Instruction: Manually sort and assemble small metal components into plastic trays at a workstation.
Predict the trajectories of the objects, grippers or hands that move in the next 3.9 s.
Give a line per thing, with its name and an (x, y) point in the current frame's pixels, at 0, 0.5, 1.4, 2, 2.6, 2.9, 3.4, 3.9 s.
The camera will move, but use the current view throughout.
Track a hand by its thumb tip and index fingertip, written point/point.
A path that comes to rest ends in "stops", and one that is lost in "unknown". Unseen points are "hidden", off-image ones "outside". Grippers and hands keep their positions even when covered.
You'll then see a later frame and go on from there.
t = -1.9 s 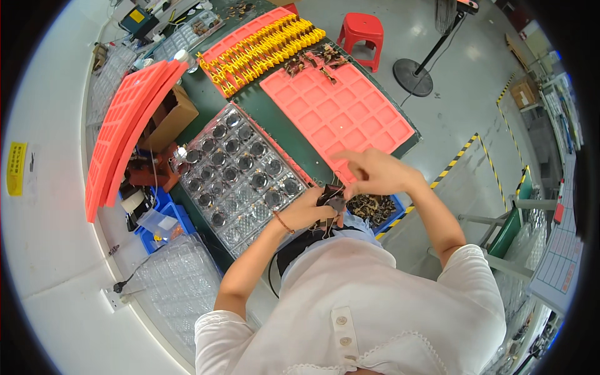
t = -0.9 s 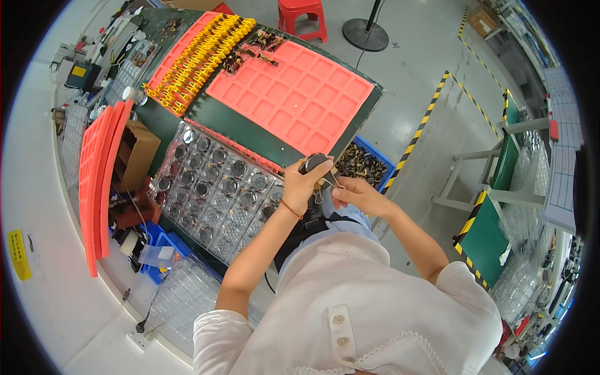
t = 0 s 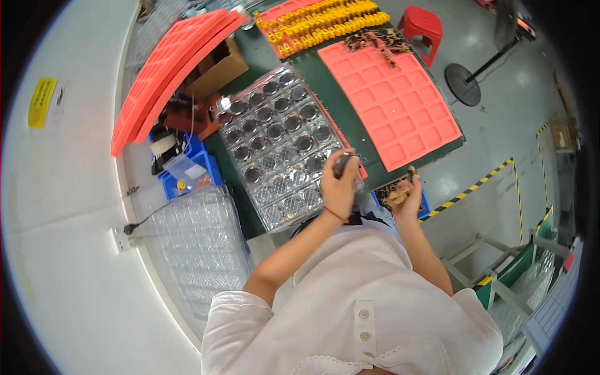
round dark parts clamped with binder clips: (343, 165) (273, 150) hidden hidden hidden hidden hidden hidden
round dark parts clamped with binder clips: (357, 42) (357, 42) (357, 42) (372, 64) (382, 131) (395, 164) (403, 179) (406, 175)
left hand: (356, 159)/(352, 153) (279, 148)/(274, 147) (346, 68)/(343, 60) (380, 69)/(380, 70) (385, 146)/(383, 141) (390, 187)/(394, 177) (401, 183)/(401, 182) (401, 178)/(400, 176)
right hand: (417, 176)/(403, 184) (437, 200)/(426, 209) (442, 221)/(437, 221) (459, 164)/(457, 163) (422, 97)/(417, 114) (408, 163)/(415, 166) (424, 199)/(435, 188) (408, 200)/(406, 206)

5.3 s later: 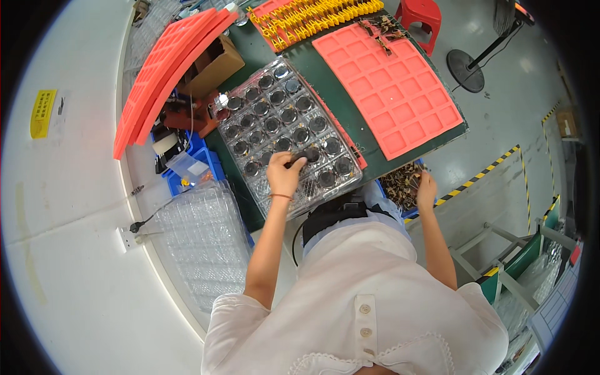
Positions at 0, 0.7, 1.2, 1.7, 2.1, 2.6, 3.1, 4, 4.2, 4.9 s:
round dark parts clamped with binder clips: (298, 158) (277, 140) hidden hidden hidden hidden hidden hidden hidden hidden
round dark parts clamped with binder clips: (382, 45) (382, 45) (382, 45) (382, 45) (360, 29) (392, 82) (386, 142) (415, 169) (415, 171) (399, 183)
left hand: (302, 160)/(295, 159) (277, 149)/(268, 138) (378, 49)/(384, 43) (350, 35)/(351, 35) (350, 33)/(352, 30) (386, 96)/(384, 90) (383, 159)/(383, 152) (413, 171)/(415, 166) (413, 170)/(412, 165) (394, 186)/(391, 187)
right hand: (423, 171)/(417, 176) (422, 195)/(428, 192) (446, 224)/(452, 221) (435, 232)/(438, 231) (442, 221)/(445, 219) (425, 66)/(422, 68) (398, 142)/(407, 134) (403, 200)/(407, 187) (397, 192)/(403, 186) (405, 202)/(404, 199)

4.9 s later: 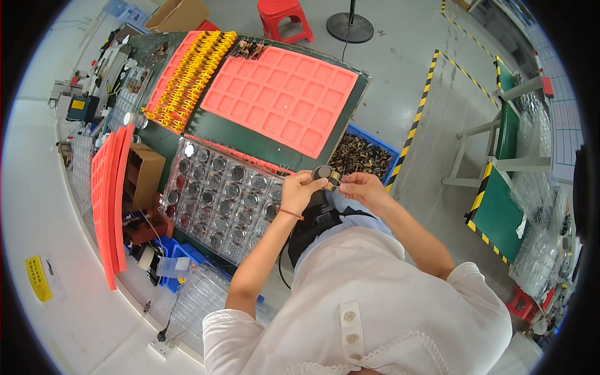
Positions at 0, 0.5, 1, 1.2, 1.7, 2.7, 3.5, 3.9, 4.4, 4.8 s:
round dark parts clamped with binder clips: (324, 175) (319, 168) (337, 182) (280, 198) (234, 253) (236, 251) hidden hidden hidden hidden
round dark parts clamped with binder clips: (253, 51) (253, 51) (253, 51) (253, 51) (253, 51) (253, 51) (253, 51) (253, 54) (289, 95) (286, 151)
left hand: (325, 181)/(324, 183) (321, 177)/(320, 178) (336, 192)/(329, 186) (284, 207)/(278, 206) (239, 257)/(234, 256) (239, 255)/(230, 251) (255, 84)/(250, 77) (262, 61)/(255, 60) (290, 103)/(296, 104) (301, 164)/(296, 161)
right hand: (344, 185)/(343, 183) (365, 164)/(362, 163) (355, 146)/(355, 161) (366, 135)/(365, 149) (377, 160)/(387, 154) (383, 160)/(384, 161) (414, 187)/(413, 191) (424, 218)/(422, 220) (330, 70)/(330, 70) (282, 106)/(297, 127)

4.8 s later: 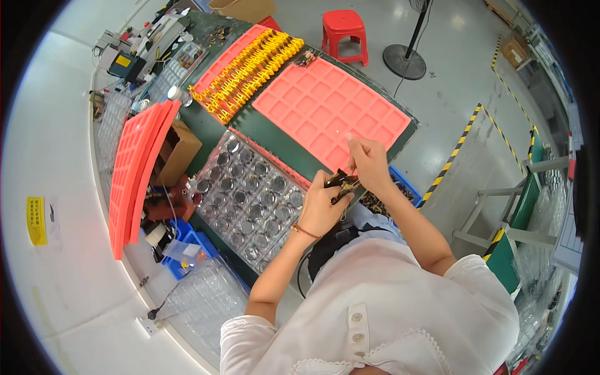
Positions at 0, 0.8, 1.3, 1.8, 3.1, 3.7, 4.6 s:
empty clear plastic tray: (204, 311) (204, 311) (204, 311) (204, 311) (204, 311) (222, 327) (248, 209)
round dark parts clamped with binder clips: (341, 184) (365, 220) (370, 198) (358, 181) (276, 259) hidden hidden
left hand: (348, 198)/(343, 193) (364, 227)/(360, 222) (369, 198)/(374, 195) (359, 184)/(361, 178) (280, 258)/(277, 259) (262, 296)/(241, 291) (308, 253)/(285, 238)
right hand: (348, 140)/(354, 162) (405, 211)/(415, 208) (387, 208)/(373, 208) (396, 193)/(384, 202) (381, 178)/(384, 171) (229, 258)/(230, 245) (265, 170)/(253, 151)

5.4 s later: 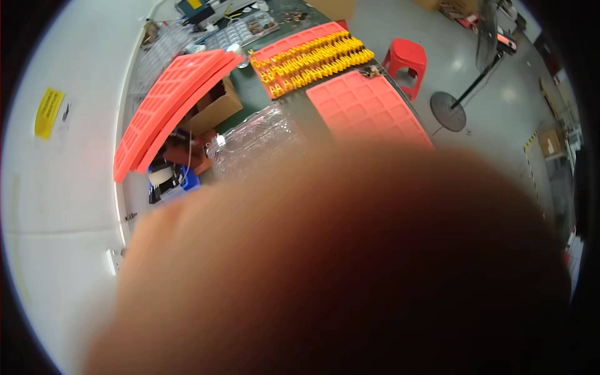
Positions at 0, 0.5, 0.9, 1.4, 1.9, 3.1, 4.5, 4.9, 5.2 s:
round dark parts clamped with binder clips: (371, 71) (371, 71) (371, 71) (377, 76) (413, 160) (390, 229) (340, 199) (329, 215) (315, 222)
left hand: (312, 226)/(300, 195) (368, 142)/(373, 122) (365, 88)/(357, 68) (377, 82)/(375, 82) (411, 168)/(411, 171) (387, 225)/(390, 222) (332, 203)/(332, 197) (322, 221)/(329, 213) (310, 221)/(312, 213)
right hand: (288, 256)/(278, 225) (378, 153)/(379, 120) (465, 161)/(464, 148) (432, 160)/(431, 149) (419, 124)/(421, 140) (404, 233)/(411, 234) (417, 232)/(413, 241) (401, 237)/(410, 236) (402, 224)/(405, 222)

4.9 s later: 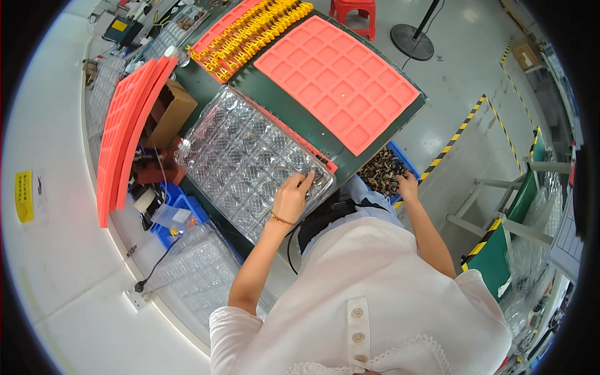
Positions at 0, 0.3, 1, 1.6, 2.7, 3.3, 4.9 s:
pink foam compartment tray: (337, 82) (337, 82) (336, 78) (256, 69) (109, 141) stops
clear plastic tray filled with round parts: hidden hidden hidden (249, 184) (247, 169) (249, 164) (365, 89)
empty clear plastic tray: (253, 161) (253, 161) (253, 161) (253, 161) (250, 161) (251, 162) (366, 87)
round dark parts clamped with binder clips: (310, 179) (299, 191) hidden hidden hidden hidden hidden
left hand: (306, 187)/(310, 176) (295, 191)/(294, 181) (319, 186)/(310, 172) (204, 139)/(176, 155) (204, 178)/(187, 195) (213, 186)/(225, 187) (321, 95)/(326, 109)
right hand: (398, 177)/(407, 173) (395, 163)/(397, 160) (387, 125)/(387, 125) (382, 75)/(377, 68) (288, 138)/(298, 134) (279, 140)/(294, 140) (410, 80)/(406, 79)

